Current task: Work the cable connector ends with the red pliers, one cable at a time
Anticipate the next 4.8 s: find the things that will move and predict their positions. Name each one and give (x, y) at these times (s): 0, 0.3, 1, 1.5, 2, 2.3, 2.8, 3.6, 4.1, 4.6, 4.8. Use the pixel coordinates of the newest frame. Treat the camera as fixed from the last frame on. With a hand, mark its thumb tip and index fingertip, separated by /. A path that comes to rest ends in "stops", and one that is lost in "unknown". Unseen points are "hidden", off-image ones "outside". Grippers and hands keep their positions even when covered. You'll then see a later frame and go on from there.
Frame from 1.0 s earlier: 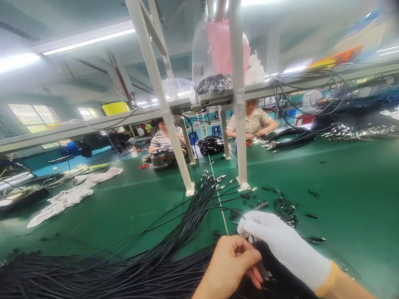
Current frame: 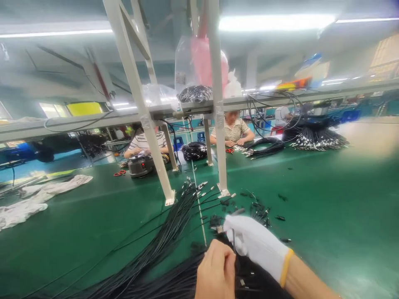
red-handled pliers: (227, 221) (227, 221) (227, 221) (227, 221) (227, 221) (227, 221) (227, 221) (225, 233) (235, 202) (261, 187) (264, 186)
black cable with connector: (228, 221) (224, 224) (225, 224) (226, 227) (227, 226) (229, 226) (219, 216) hidden hidden hidden hidden
black cable with connector: hidden hidden hidden hidden hidden hidden hidden (178, 200) (187, 247) (185, 243) (181, 226)
left hand: (226, 252)/(232, 264) (228, 247)/(230, 258) (227, 255)/(232, 259) (223, 256)/(233, 262) (241, 272)/(251, 283) (208, 238)/(215, 239) (190, 229)/(189, 212) (180, 205)/(180, 203) (190, 249)/(192, 253) (186, 242)/(188, 248) (181, 227)/(185, 226)
right hand: (224, 216)/(228, 230) (222, 223)/(225, 237) (223, 221)/(227, 237) (223, 221)/(227, 239) (225, 217)/(231, 232) (227, 214)/(231, 226) (225, 221)/(225, 232) (241, 225)/(244, 228) (249, 207)/(248, 212) (266, 194)/(267, 197) (270, 193)/(269, 197)

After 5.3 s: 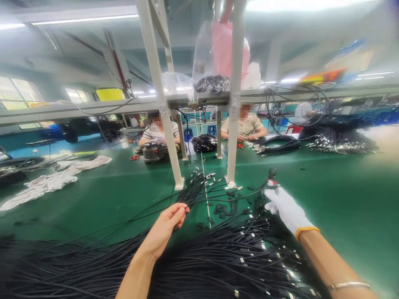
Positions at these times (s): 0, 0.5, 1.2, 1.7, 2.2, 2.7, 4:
red-handled pliers: (271, 183) (258, 179) (243, 184) (234, 192) (227, 196) (227, 195) (220, 209)
black cable with connector: (186, 208) (182, 206) (192, 208) (206, 216) (189, 214) (193, 215) (203, 222)
left hand: (187, 207)/(188, 208) (182, 206)/(184, 210) (195, 208)/(198, 212) (204, 214)/(202, 216) (201, 209)/(203, 213) (201, 210)/(208, 220) (207, 216)/(211, 235)
right hand: (265, 190)/(267, 184) (253, 187)/(250, 180) (241, 200)/(233, 193) (231, 210)/(224, 199) (228, 213)/(221, 206) (230, 214)/(221, 210) (217, 229)/(207, 229)

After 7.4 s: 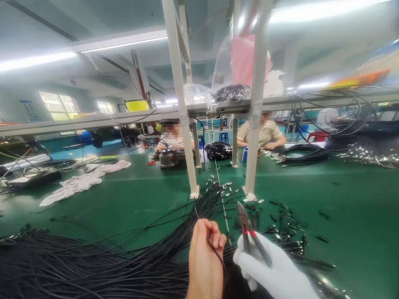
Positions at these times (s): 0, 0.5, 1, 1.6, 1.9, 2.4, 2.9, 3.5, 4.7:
red-handled pliers: (247, 230) (249, 231) (250, 232) (245, 229) (241, 233) (242, 232) (241, 231) (241, 234) (242, 237)
black cable with connector: (208, 241) (213, 244) (234, 243) (207, 218) (206, 218) (209, 218) (212, 219) (211, 220) (213, 222)
left hand: (204, 216)/(210, 229) (212, 219)/(215, 231) (235, 230)/(236, 242) (218, 218)/(214, 220) (216, 217)/(214, 222) (219, 218)/(215, 221) (220, 219)/(215, 222) (219, 218)/(215, 221) (223, 222)/(217, 223)

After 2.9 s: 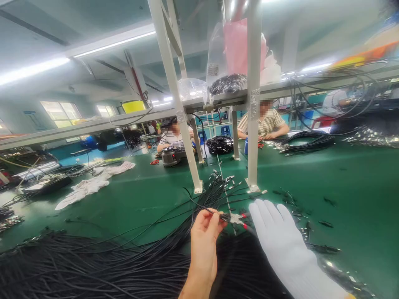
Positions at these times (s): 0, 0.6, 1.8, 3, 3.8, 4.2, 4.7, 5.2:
red-handled pliers: (244, 222) (244, 224) (245, 227) (244, 225) (248, 231) (249, 235) (249, 235) (248, 230)
black cable with connector: (213, 212) (213, 213) (215, 215) (216, 218) (222, 223) (224, 227) (221, 224) (215, 219)
left hand: (221, 212)/(217, 215) (220, 211)/(217, 214) (224, 214)/(219, 216) (221, 219)/(219, 215) (230, 229)/(226, 224) (230, 233)/(228, 227) (227, 227)/(225, 226) (223, 222)/(217, 221)
right hand: (267, 223)/(252, 206) (259, 223)/(251, 213) (257, 227)/(253, 223) (255, 223)/(250, 207) (254, 228)/(252, 212) (257, 230)/(258, 226) (259, 234)/(262, 235) (254, 232)/(253, 221)

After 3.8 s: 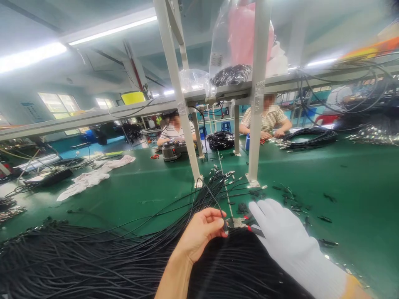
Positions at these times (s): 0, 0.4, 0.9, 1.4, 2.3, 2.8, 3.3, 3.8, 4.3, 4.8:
black cable with connector: (222, 216) (223, 220) (221, 217) (215, 212) (216, 208) (216, 209) (215, 211) (216, 210) (220, 212) (217, 219)
left hand: (229, 221)/(226, 217) (230, 225)/(227, 220) (227, 220)/(224, 218) (223, 215)/(217, 214) (227, 210)/(222, 210) (226, 210)/(222, 212) (225, 211)/(220, 215) (226, 210)/(222, 215) (231, 219)/(229, 214) (225, 216)/(230, 213)
right hand: (253, 221)/(252, 206) (255, 224)/(257, 219) (257, 227)/(261, 228) (253, 225)/(253, 214) (251, 225)/(259, 224) (249, 230)/(254, 230) (252, 224)/(258, 223) (252, 221)/(261, 222) (257, 224)/(262, 222) (254, 228)/(255, 217)

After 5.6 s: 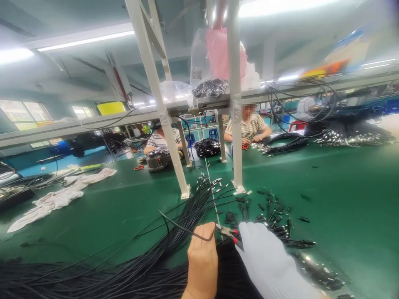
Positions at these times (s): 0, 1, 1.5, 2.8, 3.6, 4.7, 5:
red-handled pliers: (234, 236) (236, 231) (233, 237) (238, 249) (237, 244) hidden hidden
black cable with connector: (206, 239) (199, 227) (204, 228) (213, 232) (208, 228) (215, 236) (228, 232)
left hand: (210, 234)/(220, 224) (203, 222)/(207, 228) (210, 223)/(213, 231) (216, 236)/(211, 250) (212, 230)/(209, 249) (219, 244)/(212, 257) (231, 237)/(238, 234)
right hand: (243, 237)/(245, 238) (242, 229)/(240, 218) (238, 234)/(236, 219) (235, 264)/(243, 282) (237, 252)/(240, 269) unknown

